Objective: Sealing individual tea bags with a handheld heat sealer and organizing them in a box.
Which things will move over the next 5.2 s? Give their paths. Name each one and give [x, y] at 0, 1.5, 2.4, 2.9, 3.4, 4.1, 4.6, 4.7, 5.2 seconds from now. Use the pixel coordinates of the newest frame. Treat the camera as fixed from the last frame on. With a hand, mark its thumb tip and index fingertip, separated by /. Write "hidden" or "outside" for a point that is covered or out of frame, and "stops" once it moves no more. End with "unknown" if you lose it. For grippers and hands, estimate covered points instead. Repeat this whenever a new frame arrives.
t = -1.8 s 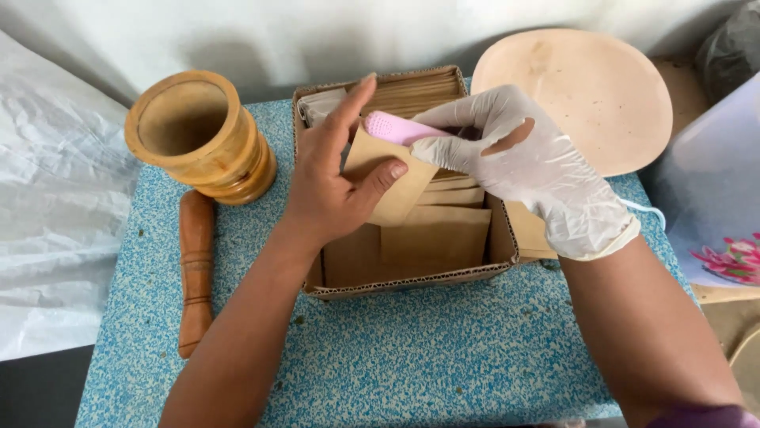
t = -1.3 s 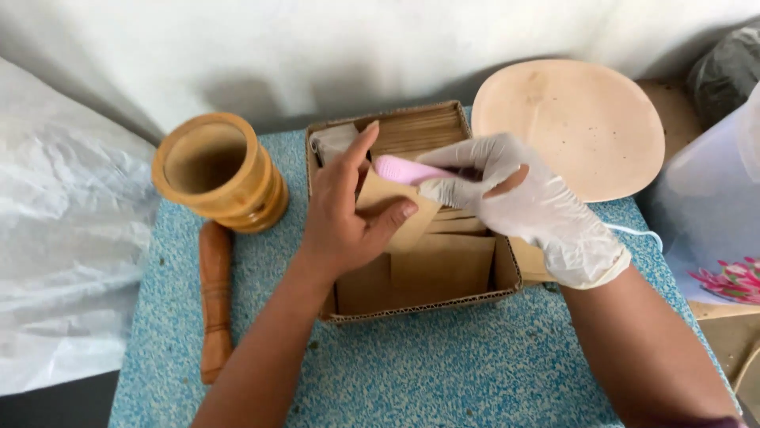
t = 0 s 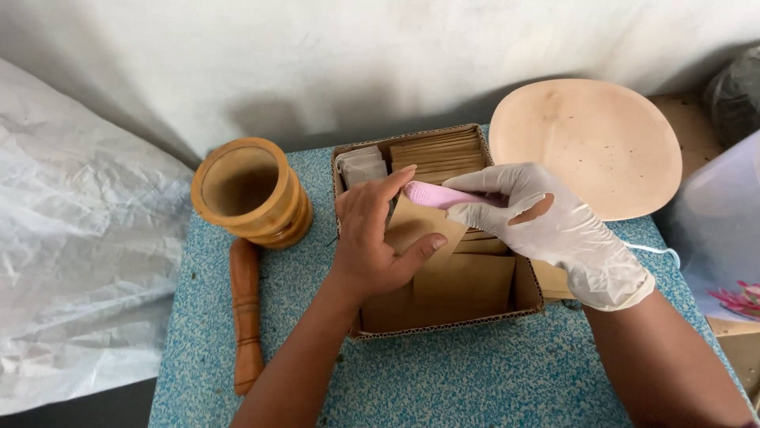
pink handheld heat sealer: [457, 199] [454, 204] [455, 207] [441, 217] [444, 208] [433, 216] [434, 199] stops
brown paper envelope: [425, 234] [426, 242] [424, 246] [422, 247] [421, 234] [423, 245] [415, 238] [412, 236] [408, 233]
left hand: [440, 239]/[411, 176] [432, 230]/[403, 169] [437, 232]/[427, 182] [424, 225]/[422, 196] [432, 237]/[394, 164] [420, 227]/[420, 198] [403, 217]/[392, 189] stops
right hand: [450, 206]/[434, 193] [446, 212]/[436, 201] [445, 222]/[441, 209] [448, 211]/[438, 196] [443, 217]/[429, 199] [438, 208]/[419, 186] [441, 211]/[421, 175] [461, 202]/[416, 176] [472, 194]/[422, 170]

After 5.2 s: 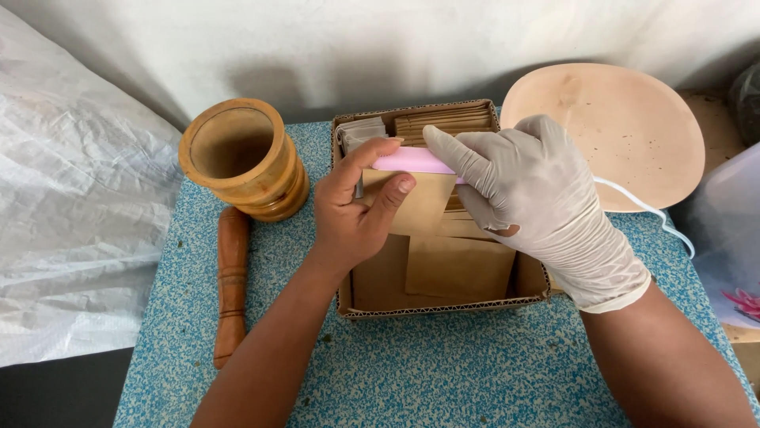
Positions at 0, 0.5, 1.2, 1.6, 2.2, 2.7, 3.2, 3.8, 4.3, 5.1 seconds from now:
pink handheld heat sealer: [437, 162] [432, 167] [430, 168] [449, 184] [432, 183] [428, 181] [423, 184] [423, 181] [426, 181] [431, 184]
brown paper envelope: [411, 202] [407, 206] [414, 203] [414, 206] [400, 213] [397, 214] [391, 214] [392, 215] [392, 218] [396, 220]
left hand: [406, 181]/[395, 147] [418, 187]/[398, 152] [412, 185]/[404, 158] [414, 188]/[412, 178] [407, 195]/[389, 133] [393, 177]/[383, 197] [388, 175]/[382, 198] [388, 174]/[380, 196] [387, 176]/[382, 199] [399, 183]/[384, 200]
right hand: [484, 165]/[431, 130] [481, 171]/[427, 133] [485, 160]/[426, 134] [462, 215]/[451, 149] [439, 187]/[455, 176] [439, 191]/[454, 180] [434, 190]/[463, 192] [432, 181]/[459, 184] [423, 183]/[459, 178] [414, 184]/[422, 152]

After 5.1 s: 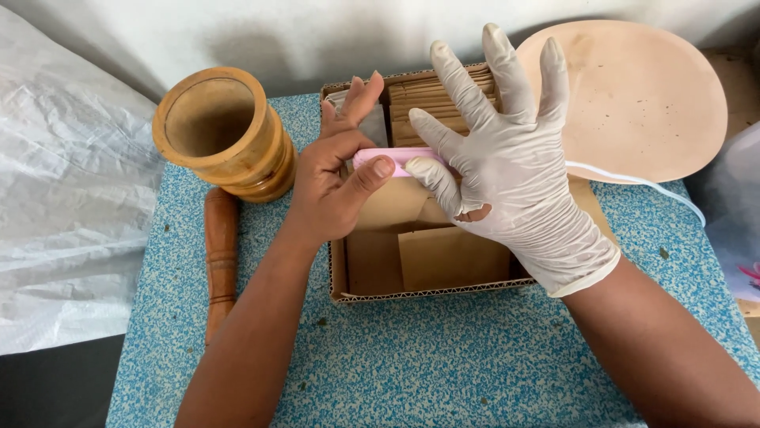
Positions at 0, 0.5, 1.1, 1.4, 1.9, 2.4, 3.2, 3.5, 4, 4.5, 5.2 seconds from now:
pink handheld heat sealer: [425, 159] [419, 152] stops
left hand: [388, 159]/[373, 178] [375, 147]/[368, 169] [366, 142]/[364, 164] [365, 143]/[363, 165] [363, 140]/[356, 166] stops
right hand: [405, 159]/[415, 123] [411, 157]/[412, 85] [410, 155]/[419, 73] [415, 151]/[424, 74] stops

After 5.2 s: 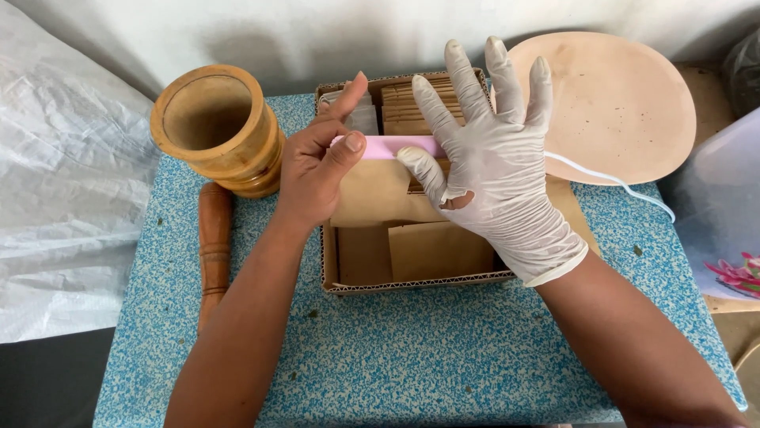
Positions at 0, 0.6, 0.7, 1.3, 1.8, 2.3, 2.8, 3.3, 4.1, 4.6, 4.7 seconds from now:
pink handheld heat sealer: [405, 146] [404, 147] [404, 146] [404, 146] [403, 146] [412, 137] [419, 131] [575, 121] [739, 255] [699, 256] [703, 253]
brown paper envelope: [370, 190] [371, 190] [371, 190] [370, 189] [368, 190] [371, 195] [388, 180] stops
left hand: [359, 135]/[350, 162] [357, 134]/[349, 162] [357, 135]/[349, 163] [356, 134]/[350, 162] [356, 134]/[349, 163] [395, 185]/[371, 145] [378, 177]/[358, 110] [490, 128]/[496, 63] [652, 229]/[691, 197] [642, 222]/[658, 195] [635, 215]/[656, 188]
right hand: [401, 151]/[412, 78] [401, 151]/[415, 83] [401, 151]/[415, 83] [398, 151]/[413, 82] [400, 151]/[425, 101] [409, 143]/[434, 123] [422, 143]/[434, 114] [535, 153]/[577, 92] [678, 267]/[747, 247] [639, 276]/[698, 249] [649, 266]/[708, 246]

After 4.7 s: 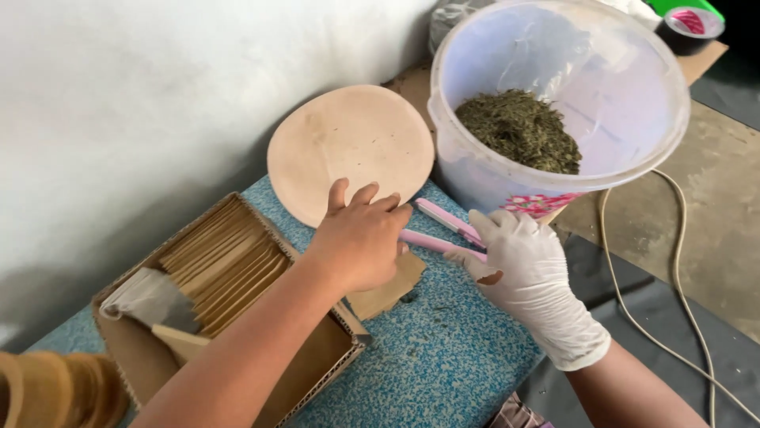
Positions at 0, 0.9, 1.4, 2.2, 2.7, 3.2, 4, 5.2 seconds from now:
pink handheld heat sealer: [458, 240] [470, 202] stops
brown paper envelope: [184, 344] [182, 374] [137, 373] [261, 365] [238, 358] [236, 357] hidden hidden
brown paper envelope: [290, 370] [290, 370] [290, 370] [290, 370] [290, 370] [290, 370] [266, 345] [282, 336]
left hand: [399, 245]/[405, 209] [166, 427]/[121, 377] [146, 398]/[84, 379] [273, 396]/[213, 336] [243, 376]/[184, 341] [254, 409]/[184, 356] [225, 394]/[150, 341] [224, 382]/[207, 347]
right hand: [448, 259]/[473, 218] [172, 376]/[151, 317] [141, 359]/[123, 312] [299, 337]/[295, 314] [277, 332]/[271, 309] [311, 353]/[305, 313] [292, 338]/[283, 305] [283, 340]/[256, 310]

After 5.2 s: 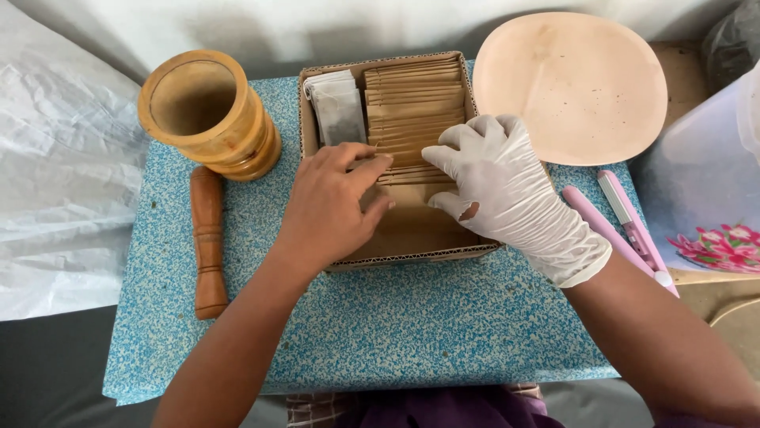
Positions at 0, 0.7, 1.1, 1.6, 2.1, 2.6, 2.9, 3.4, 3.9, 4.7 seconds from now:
brown paper envelope: [418, 201] [439, 213] stops
white tea bag: [341, 118] [341, 118] [341, 118] [343, 112] [342, 101] [336, 99] [330, 92] [346, 125] [419, 196] [432, 217]
left hand: [387, 197]/[389, 162] [322, 113]/[315, 94] [323, 87]/[327, 85] [317, 92]/[318, 100] [316, 79]/[320, 87] [304, 69]/[317, 75] [301, 67]/[310, 64] [330, 126]/[319, 96] [396, 199]/[397, 175] [400, 209]/[398, 192]
right hand: [434, 202]/[434, 162] [362, 138]/[361, 105] [366, 107]/[370, 93] [364, 108]/[365, 93] [356, 110]/[354, 96] [350, 87]/[348, 79] [351, 72]/[335, 62] [373, 101]/[358, 73] [440, 181]/[424, 156] [440, 200]/[440, 181]

